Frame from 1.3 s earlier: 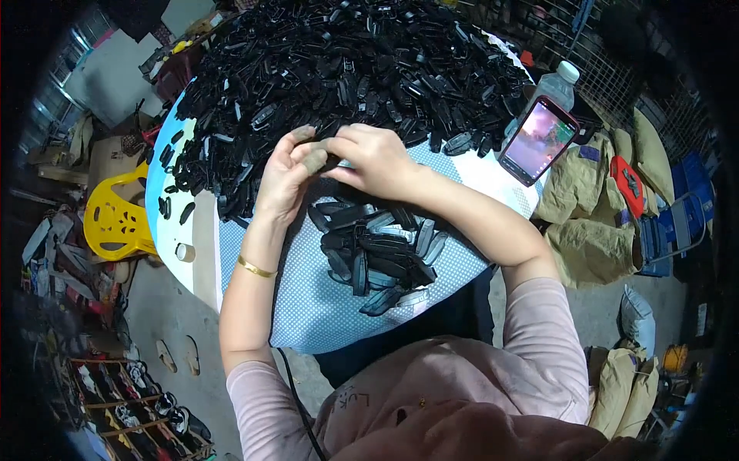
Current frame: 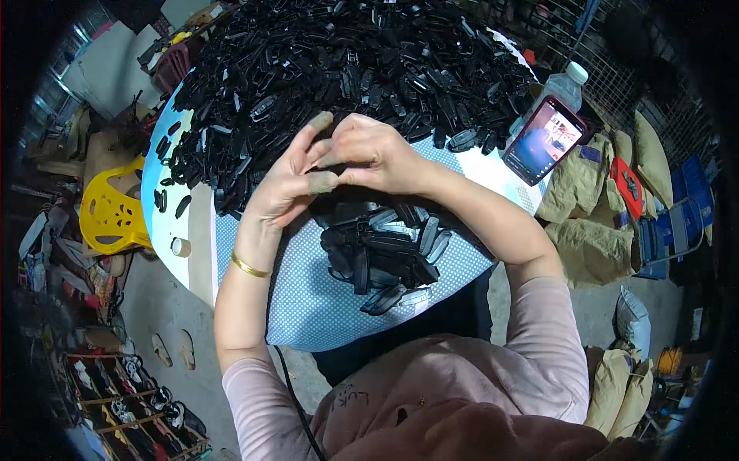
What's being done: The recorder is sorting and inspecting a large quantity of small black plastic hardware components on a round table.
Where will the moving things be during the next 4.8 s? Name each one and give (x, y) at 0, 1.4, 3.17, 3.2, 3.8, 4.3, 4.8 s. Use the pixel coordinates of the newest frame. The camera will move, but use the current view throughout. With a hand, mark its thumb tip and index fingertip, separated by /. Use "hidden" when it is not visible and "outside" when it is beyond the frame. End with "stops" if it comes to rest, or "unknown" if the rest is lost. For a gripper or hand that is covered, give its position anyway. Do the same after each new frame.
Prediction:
left hand: (334, 179)/(336, 125) (361, 163)/(361, 148) (319, 131)/(327, 122) (317, 130)/(325, 120) (325, 128)/(336, 114) (323, 125)/(326, 111) (324, 130)/(330, 116)
right hand: (336, 185)/(324, 167) (453, 75)/(458, 69) (340, 127)/(332, 110) (341, 127)/(333, 110) (345, 133)/(341, 116) (338, 142)/(342, 124) (337, 159)/(336, 141)

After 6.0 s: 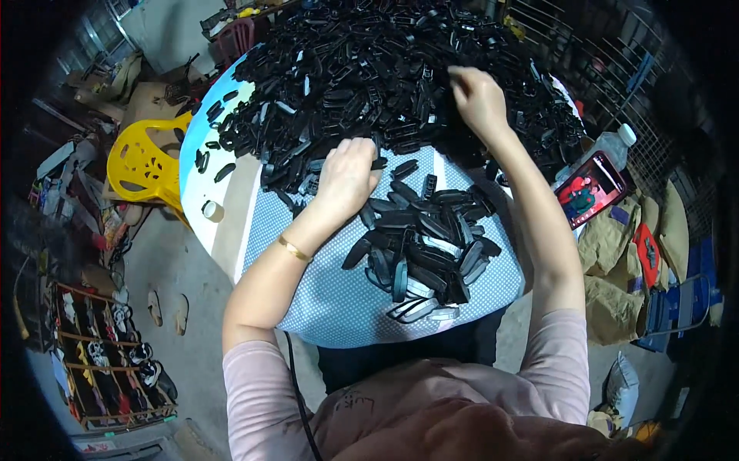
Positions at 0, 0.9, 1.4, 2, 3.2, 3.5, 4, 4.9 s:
black plastic clip: (379, 164) (389, 152) (390, 151) (391, 150) hidden hidden hidden hidden
left hand: (372, 171)/(366, 156) (386, 163)/(389, 144) (383, 160)/(382, 146) (383, 161)/(381, 141) (396, 181)/(389, 131) (407, 214)/(414, 171) (379, 169)/(385, 159) (376, 155)/(373, 136)
right hand: (449, 83)/(446, 71) (415, 121)/(406, 102) (397, 161)/(399, 144) (401, 165)/(394, 138) (458, 124)/(455, 103) (456, 128)/(452, 115) (462, 124)/(466, 100) (390, 164)/(386, 141)

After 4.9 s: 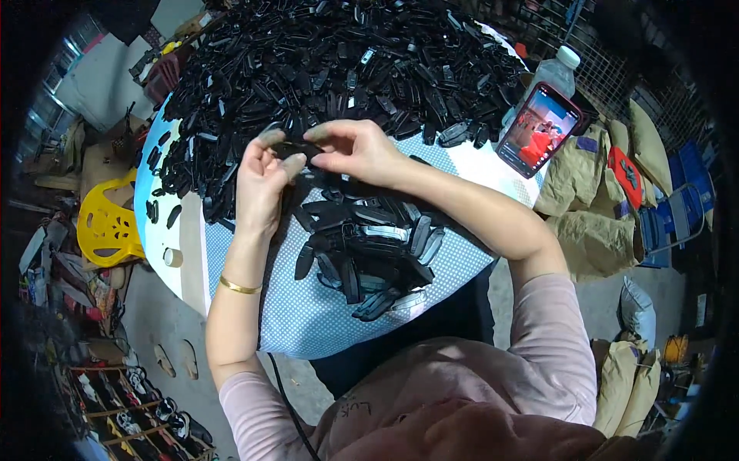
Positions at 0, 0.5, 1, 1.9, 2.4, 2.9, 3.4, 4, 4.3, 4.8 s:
black plastic clip: (296, 150) (303, 144) (307, 143) (306, 149) (312, 145) (317, 150) (312, 147) hidden hidden hidden
left hand: (297, 157)/(290, 138) (298, 158)/(294, 133) (290, 153)/(290, 133) (303, 160)/(297, 137) (308, 158)/(303, 136) (307, 153)/(303, 132) (300, 158)/(305, 133) (336, 175)/(327, 154) (322, 184)/(325, 160) (343, 214)/(353, 208)
right hand: (314, 161)/(305, 139) (311, 161)/(307, 136) (319, 151)/(318, 129) (315, 165)/(311, 140) (322, 160)/(318, 136) (319, 164)/(317, 142) (323, 164)/(313, 149) (375, 138)/(378, 130) (363, 138)/(364, 125) (343, 170)/(337, 159)

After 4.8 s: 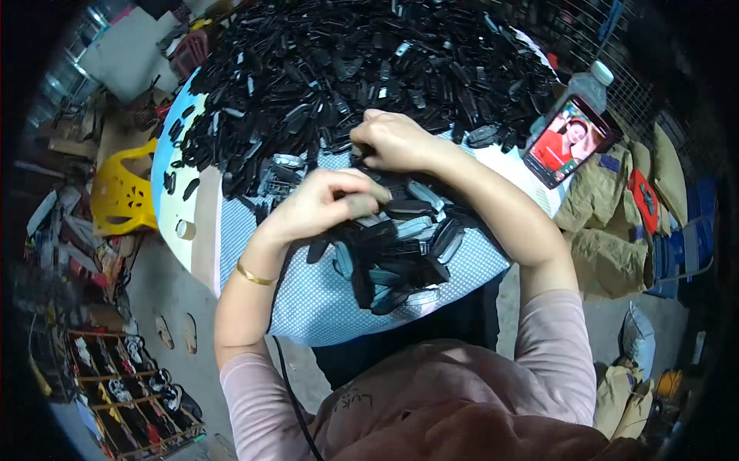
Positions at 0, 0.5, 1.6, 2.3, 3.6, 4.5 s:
black plastic clip: (353, 147) (345, 134) (332, 133) (341, 143) hidden hidden
black plastic clip: hidden hidden hidden hidden (306, 133) (293, 124)
left hand: (365, 203)/(375, 198) (333, 136)/(337, 128) (331, 144)/(326, 124) (327, 146)/(331, 122) (286, 122)/(293, 115) (283, 126)/(280, 109)
right hand: (368, 160)/(363, 148) (340, 141)/(343, 128) (347, 146)/(341, 122) (342, 161)/(345, 138) (358, 136)/(351, 122) (328, 176)/(320, 169)

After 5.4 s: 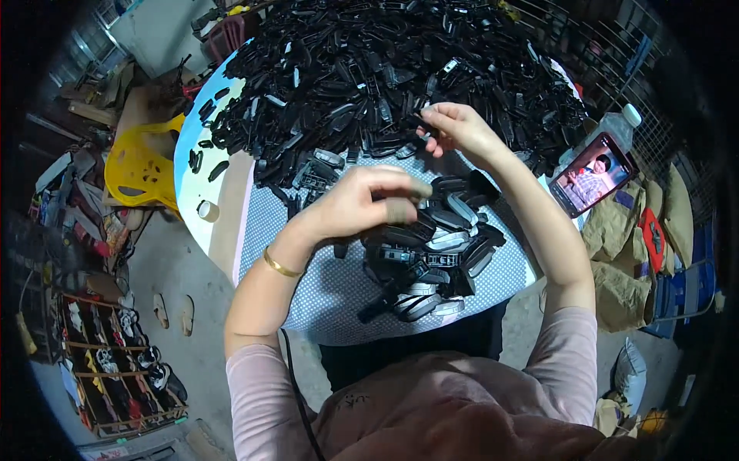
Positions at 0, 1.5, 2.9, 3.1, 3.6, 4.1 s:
black plastic clip: (425, 126) (404, 130) hidden hidden hidden hidden
left hand: (409, 205)/(420, 188) (389, 125)/(394, 113) (381, 153)/(389, 135) (380, 150)/(388, 122) (394, 139)/(390, 123) (395, 137)/(390, 113)
right hand: (420, 109)/(418, 123) (405, 136)/(410, 132) (425, 105)/(427, 89) (409, 130)/(410, 117) (401, 137)/(397, 121) (407, 144)/(404, 124)

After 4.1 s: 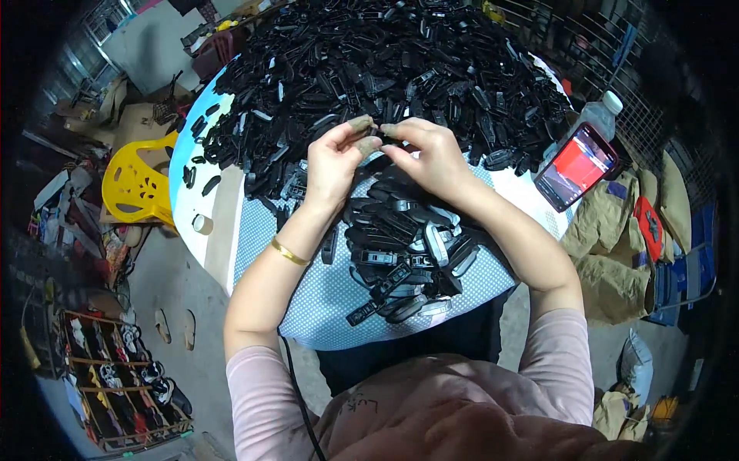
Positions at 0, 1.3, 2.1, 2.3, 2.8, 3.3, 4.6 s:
black plastic clip: hidden (387, 145) (353, 135) (356, 136) (375, 134) (373, 135) hidden
left hand: (374, 144)/(368, 121) (387, 164)/(386, 147) (355, 132)/(356, 119) (348, 130)/(353, 116) (370, 145)/(366, 123) (364, 134)/(367, 119) (392, 161)/(385, 141)
right hand: (385, 150)/(382, 131) (461, 102)/(464, 98) (430, 55)/(428, 43) (392, 94)/(381, 76) (386, 134)/(377, 126) (378, 142)/(379, 126) (365, 199)/(347, 104)

